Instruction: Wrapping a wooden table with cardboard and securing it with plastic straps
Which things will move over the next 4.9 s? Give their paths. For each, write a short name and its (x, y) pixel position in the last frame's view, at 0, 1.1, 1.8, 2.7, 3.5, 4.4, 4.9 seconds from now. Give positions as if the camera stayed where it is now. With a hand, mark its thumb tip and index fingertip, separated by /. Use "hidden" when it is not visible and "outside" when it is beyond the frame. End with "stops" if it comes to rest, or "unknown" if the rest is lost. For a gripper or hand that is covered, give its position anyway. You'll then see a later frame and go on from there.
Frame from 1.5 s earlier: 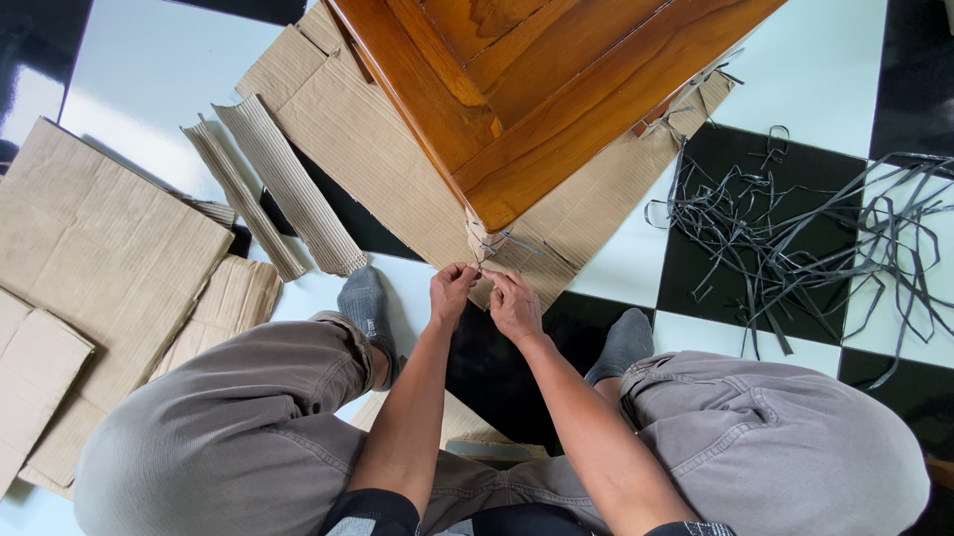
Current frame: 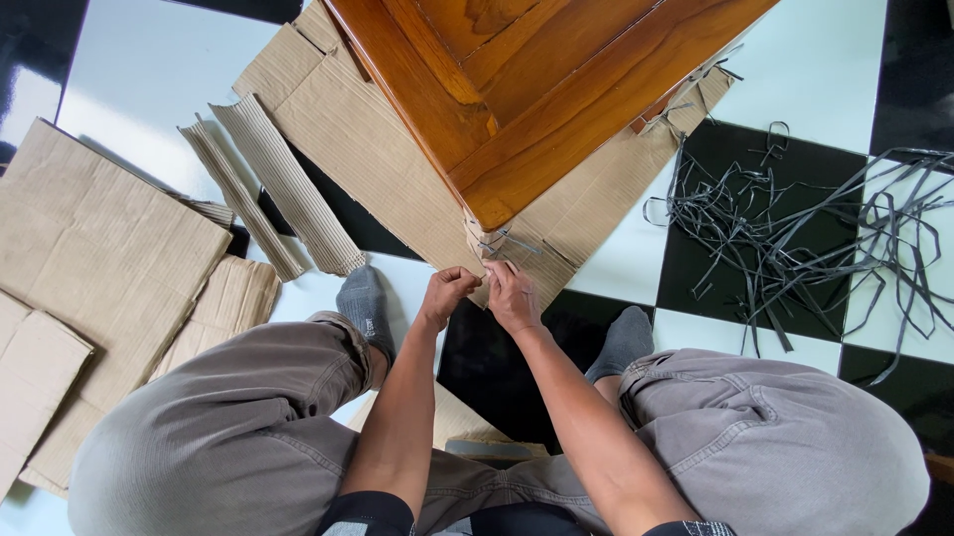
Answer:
left hand: (479, 279)/(479, 284) (478, 262)/(481, 261) (471, 266)/(467, 264) (470, 260)/(468, 261) (492, 275)/(490, 274) (488, 284)/(487, 275) (478, 267)/(477, 259)
right hand: (494, 272)/(483, 264) (485, 267)/(486, 272) (494, 269)/(497, 264) (511, 265)/(516, 264) (498, 273)/(498, 281) (493, 261)/(485, 257) (490, 264)/(484, 259)

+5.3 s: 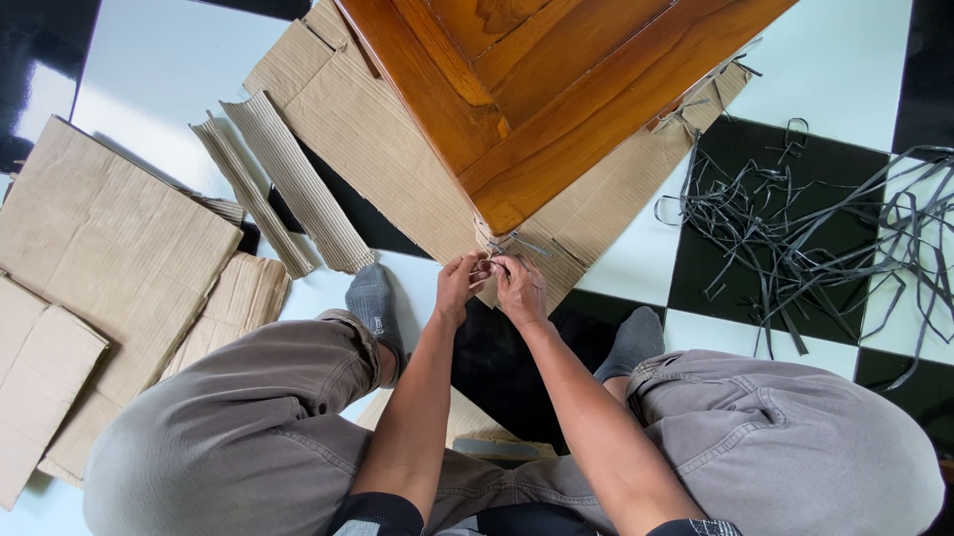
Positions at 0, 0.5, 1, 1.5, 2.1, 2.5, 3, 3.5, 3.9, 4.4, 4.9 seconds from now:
left hand: (476, 253)/(484, 256) (486, 258)/(488, 261) (489, 255)/(491, 261) (486, 255)/(488, 260) (489, 264)/(488, 256) (491, 261)/(489, 257) (475, 252)/(477, 256) (473, 245)/(474, 248) (469, 242)/(473, 245) stops

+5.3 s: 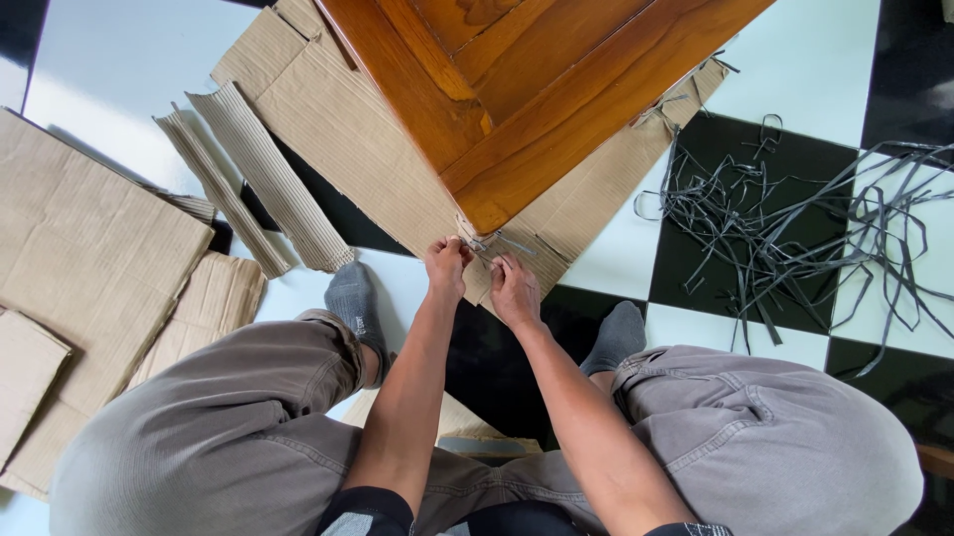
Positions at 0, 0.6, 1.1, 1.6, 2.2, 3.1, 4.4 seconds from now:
polished wooden table: (523, 74) (523, 74) (523, 74) (523, 74) (546, 32) (541, 30) outside
black plastic strap: (480, 255) (485, 259) (486, 260) (491, 270) stops
left hand: (456, 239)/(458, 240) (457, 242)/(459, 244) (461, 243)/(462, 245) (429, 194)/(430, 201) outside outside (369, 5)/(396, 51)
right hand: (495, 268)/(496, 267) (509, 272)/(510, 272) (508, 276)/(507, 278) (551, 224)/(546, 232) (623, 126)/(670, 93) (642, 106)/(694, 58) outside

